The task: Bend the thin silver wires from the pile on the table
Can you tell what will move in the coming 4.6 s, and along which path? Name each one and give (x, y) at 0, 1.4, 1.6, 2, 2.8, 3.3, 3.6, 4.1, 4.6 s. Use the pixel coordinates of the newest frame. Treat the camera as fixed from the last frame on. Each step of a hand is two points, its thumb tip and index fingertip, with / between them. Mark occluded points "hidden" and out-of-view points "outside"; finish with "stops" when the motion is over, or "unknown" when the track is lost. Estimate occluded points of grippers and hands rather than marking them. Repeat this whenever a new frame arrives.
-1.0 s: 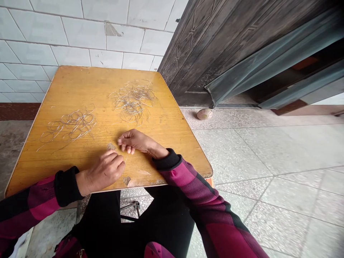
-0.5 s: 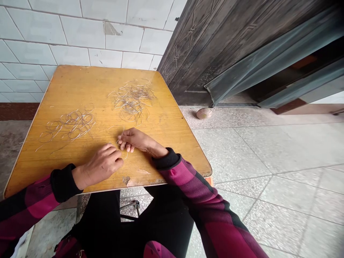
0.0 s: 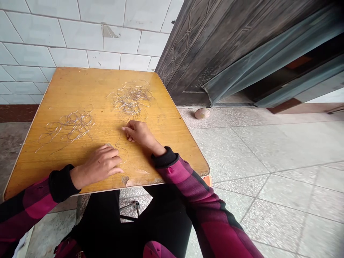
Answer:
thin silver wire: (120, 147) (125, 153) (121, 148) (122, 153) (129, 150) (135, 120) (133, 117) hidden hidden
left hand: (122, 166)/(118, 164) (95, 121)/(94, 113) (68, 108)/(65, 102) (65, 117)/(66, 116) (65, 123)/(65, 127) (49, 119)/(50, 120) (42, 129)/(40, 131) (75, 129)/(77, 130) (83, 120)/(85, 124)
right hand: (122, 129)/(126, 132) (129, 147)/(135, 148) (126, 153)/(134, 154) (127, 154)/(129, 158) (131, 150)/(131, 151) (139, 117)/(139, 120) (134, 112)/(134, 113) (125, 127)/(124, 129) (121, 130)/(121, 132)

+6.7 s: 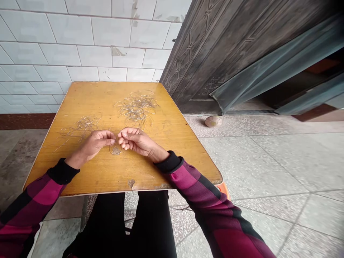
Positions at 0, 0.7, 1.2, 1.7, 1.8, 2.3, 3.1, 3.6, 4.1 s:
thin silver wire: (117, 140) (122, 137) (121, 139) (114, 145) (113, 144) (108, 143) (104, 148) (104, 154) (103, 155)
left hand: (116, 142)/(114, 139) (109, 138)/(110, 143) (108, 138)/(114, 138) (105, 131)/(109, 132) (105, 130)/(108, 132) (101, 128)/(105, 129) (105, 131)/(108, 134) (108, 139)/(112, 143) (110, 141)/(113, 146)
right hand: (123, 134)/(119, 136) (124, 136)/(119, 136) (122, 137)/(114, 134) (114, 144)/(109, 132) (112, 146)/(109, 132) (113, 155)/(104, 141) (113, 159)/(101, 149) (118, 161)/(102, 157) unknown

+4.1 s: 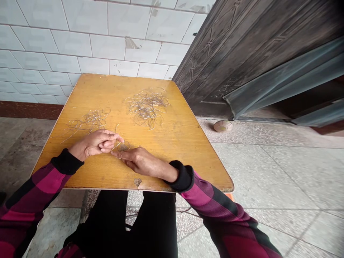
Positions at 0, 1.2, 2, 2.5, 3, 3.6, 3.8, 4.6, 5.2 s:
thin silver wire: (112, 150) (118, 148) (125, 153) (131, 151) (122, 152) (118, 144) (120, 144) (121, 146) (129, 146)
thin silver wire: hidden (115, 131) (115, 132) (115, 125) (113, 121) (109, 118) (113, 121) (118, 126) (115, 124)
left hand: (120, 137)/(122, 142) (117, 142)/(117, 139) (122, 146)/(116, 153) (117, 137)/(112, 145) (117, 133)/(112, 141) (115, 127)/(111, 135) (118, 129)/(113, 137) (122, 133)/(119, 141) (119, 130)/(116, 137)

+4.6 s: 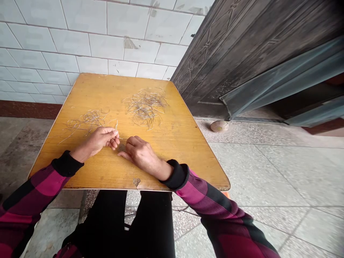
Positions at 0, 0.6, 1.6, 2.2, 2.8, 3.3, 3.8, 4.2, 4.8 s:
thin silver wire: (120, 146) (128, 146) (123, 143) (121, 145) (124, 147) (123, 149) (121, 146) (125, 143) (125, 146)
thin silver wire: (117, 126) (114, 124) (116, 123) (115, 126) (115, 126) (114, 124) (111, 119) (114, 120) (116, 121)
left hand: (121, 133)/(118, 141) (118, 130)/(115, 137) (118, 129)/(116, 135) (117, 127)/(115, 132) (116, 125)/(114, 131) (116, 126)/(114, 131) (116, 125)/(114, 131) (117, 127)/(115, 133) (119, 128)/(117, 134)
right hand: (119, 154)/(127, 152) (132, 135)/(130, 137) (126, 141)/(122, 139) (126, 143)/(122, 139) (122, 151)/(115, 145) (120, 153)/(118, 153) (125, 153)/(119, 144) (126, 137)/(122, 142) (125, 139)/(124, 144)

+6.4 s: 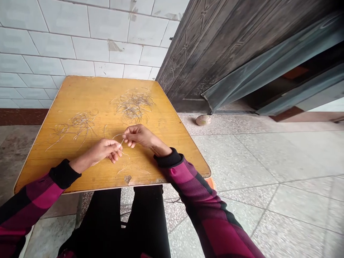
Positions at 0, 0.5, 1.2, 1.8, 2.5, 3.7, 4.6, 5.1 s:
thin silver wire: (123, 143) (131, 138) (129, 139) (132, 150) (136, 153) (139, 125) hidden hidden
thin silver wire: (117, 144) (107, 141) (107, 142) (109, 145) (110, 142) (110, 148) (114, 138) (120, 142)
left hand: (122, 145)/(120, 152) (131, 173)/(135, 156) (135, 167)/(140, 158) (108, 135)/(108, 136) (113, 146)/(113, 152) (106, 132)/(102, 134) (110, 136)/(107, 140) (121, 144)/(120, 146)
right hand: (121, 136)/(125, 138) (130, 134)/(135, 138) (126, 132)/(133, 136) (140, 127)/(143, 131) (139, 151)/(146, 152) (143, 118)/(141, 121) (121, 136)/(120, 138) (119, 141)/(116, 142)

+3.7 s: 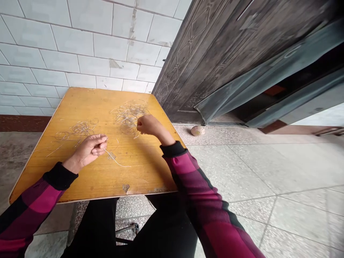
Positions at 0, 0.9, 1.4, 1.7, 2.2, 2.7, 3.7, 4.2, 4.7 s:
thin silver wire: (110, 156) (114, 146) (120, 150) (118, 147) (119, 156) (129, 162) (128, 158) (120, 149) (111, 148)
left hand: (107, 140)/(103, 142) (111, 144)/(107, 148) (121, 152)/(120, 154) (115, 144)/(119, 150) (116, 148)/(117, 151) (118, 151)/(118, 155) (114, 151)/(116, 151) (106, 141)/(109, 140) (101, 140)/(105, 136)
right hand: (141, 128)/(139, 131) (120, 144)/(120, 146) (119, 149)/(116, 150) (119, 147)/(118, 150) (120, 146)/(116, 146) (121, 151)/(119, 155) (123, 148)/(119, 146) (118, 149)/(112, 138) (114, 160)/(109, 146)

